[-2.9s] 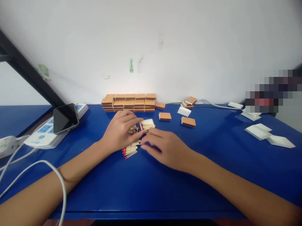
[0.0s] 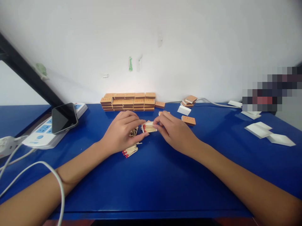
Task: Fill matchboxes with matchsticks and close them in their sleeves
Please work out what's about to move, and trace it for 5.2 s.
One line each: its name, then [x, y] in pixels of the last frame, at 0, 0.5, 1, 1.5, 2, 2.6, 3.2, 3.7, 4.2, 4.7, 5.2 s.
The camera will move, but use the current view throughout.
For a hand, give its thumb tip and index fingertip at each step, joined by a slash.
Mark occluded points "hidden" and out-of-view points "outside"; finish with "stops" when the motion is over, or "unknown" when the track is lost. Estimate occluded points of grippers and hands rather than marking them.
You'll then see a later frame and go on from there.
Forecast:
white matchbox tray: [150, 127] [146, 121] [145, 120] [147, 124] [150, 127] [146, 122] [147, 123] [147, 124] [150, 128] [147, 123] [147, 124]
small bunch of matchsticks: hidden hidden [140, 151] [149, 127] [150, 127] hidden hidden hidden hidden hidden hidden
red-tipped matchstick: hidden hidden hidden [140, 156] [140, 156] [140, 156] [142, 163] [147, 151] [150, 128] hidden hidden
left hand: [149, 134]/[147, 123] [144, 127]/[142, 119] [144, 127]/[141, 118] [146, 131]/[144, 121] [149, 136]/[148, 123] [145, 129]/[143, 120] [146, 130]/[143, 120] [145, 131]/[144, 121] [150, 136]/[149, 124] [146, 130]/[144, 120] [146, 130]/[144, 120]
right hand: [156, 125]/[155, 127] [138, 151]/[138, 148] [143, 145]/[145, 146] [155, 127]/[156, 129] [156, 125]/[156, 127] [147, 153]/[147, 153] [147, 168]/[150, 165] [149, 150]/[154, 153] [156, 128]/[156, 130] [148, 159]/[142, 152] [143, 156]/[138, 155]

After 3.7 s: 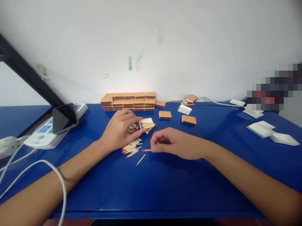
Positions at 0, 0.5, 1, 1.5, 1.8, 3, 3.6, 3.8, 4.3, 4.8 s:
white matchbox tray: [147, 123] [150, 128] [147, 122] [147, 123] [147, 123] [150, 128] [147, 123] stops
red-tipped matchstick: [147, 151] [150, 128] hidden hidden hidden hidden hidden hidden hidden hidden
left hand: [145, 130]/[144, 120] [150, 136]/[149, 124] [146, 129]/[144, 119] [146, 129]/[144, 120] [146, 130]/[143, 120] [150, 136]/[148, 124] [146, 129]/[145, 120] stops
right hand: [149, 150]/[154, 152] [156, 127]/[157, 129] [148, 158]/[142, 151] [143, 155]/[138, 154] [143, 154]/[141, 156] [156, 125]/[156, 128] [144, 147]/[142, 147] [140, 150]/[141, 153] [136, 154]/[140, 156] [138, 154]/[141, 155]

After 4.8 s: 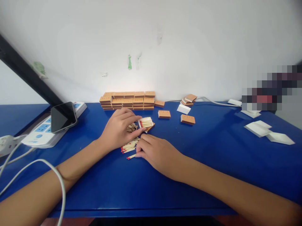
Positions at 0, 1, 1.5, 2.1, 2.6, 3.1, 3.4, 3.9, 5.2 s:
small bunch of matchsticks: hidden hidden [128, 155] [131, 154] [130, 156] [132, 156] [150, 122] [149, 122] hidden
right hand: [137, 153]/[140, 154] [139, 145]/[140, 144] [133, 152]/[136, 153] [138, 150]/[140, 153] [135, 156]/[138, 156] [136, 153]/[140, 155] [156, 121]/[157, 124] [155, 122]/[154, 125] [136, 152]/[140, 153]

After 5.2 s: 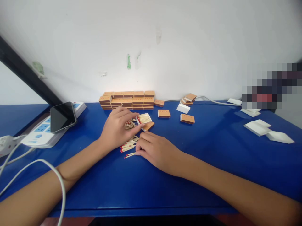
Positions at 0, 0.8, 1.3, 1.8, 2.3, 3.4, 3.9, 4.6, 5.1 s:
small bunch of matchsticks: [130, 155] [149, 124] hidden hidden hidden hidden hidden hidden hidden
small bunch of matchsticks: hidden hidden hidden [129, 149] [130, 156] [147, 125] [148, 123] hidden hidden
small bunch of matchsticks: hidden hidden hidden hidden hidden hidden hidden [128, 156] [145, 124]
left hand: [144, 125]/[140, 116] [148, 132]/[145, 120] [144, 126]/[142, 117] [144, 124]/[141, 115] [143, 124]/[141, 115] [146, 128]/[143, 119] [147, 129]/[144, 119] [144, 124]/[140, 116] [145, 129]/[143, 118]
right hand: [136, 152]/[139, 153] [156, 124]/[157, 126] [147, 135]/[145, 136] [137, 146]/[140, 150] [134, 148]/[137, 151] [153, 124]/[153, 127] [152, 124]/[152, 127] [133, 152]/[134, 154] [150, 123]/[151, 127]

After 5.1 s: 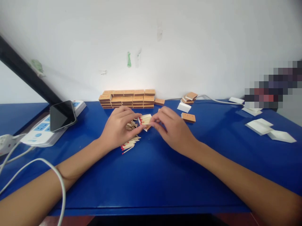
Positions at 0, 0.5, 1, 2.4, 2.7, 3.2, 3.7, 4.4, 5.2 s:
white matchbox tray: [145, 120] [147, 121] [145, 117] [148, 121] [149, 123] [149, 122] [150, 123] [151, 124] [153, 128]
left hand: [146, 128]/[143, 117] [148, 128]/[145, 118] [145, 123]/[141, 114] [149, 128]/[145, 117] [149, 131]/[146, 120] [149, 130]/[146, 118] [151, 131]/[148, 120] [151, 134]/[149, 122] [153, 137]/[152, 124]
right hand: [151, 122]/[152, 126] [152, 123]/[151, 126] [136, 150]/[134, 151] [157, 123]/[156, 126] [157, 122]/[156, 126] [158, 122]/[158, 123] [159, 123]/[159, 126] stops

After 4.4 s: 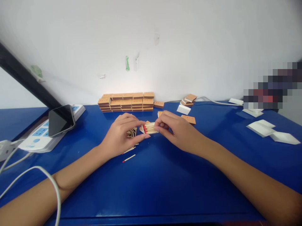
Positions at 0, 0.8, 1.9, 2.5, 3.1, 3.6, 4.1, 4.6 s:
white matchbox tray: [150, 128] [151, 131] [150, 127] [146, 122] [143, 119] [144, 120] [140, 123] [140, 120]
orange matchbox sleeve: [160, 114] [160, 114] [160, 114] [164, 114] [156, 118] [157, 118] [153, 120] [154, 118]
left hand: [150, 138]/[147, 126] [152, 141]/[150, 127] [150, 136]/[147, 125] [145, 129]/[142, 119] [143, 126]/[139, 117] [144, 127]/[142, 117] [143, 125]/[141, 119] [139, 120]/[138, 115]
right hand: [157, 127]/[159, 130] [157, 129]/[157, 131] [164, 116]/[164, 119] [167, 119]/[163, 110] [161, 123]/[157, 112] [162, 121]/[157, 112] [159, 124]/[155, 114] [158, 124]/[155, 114]

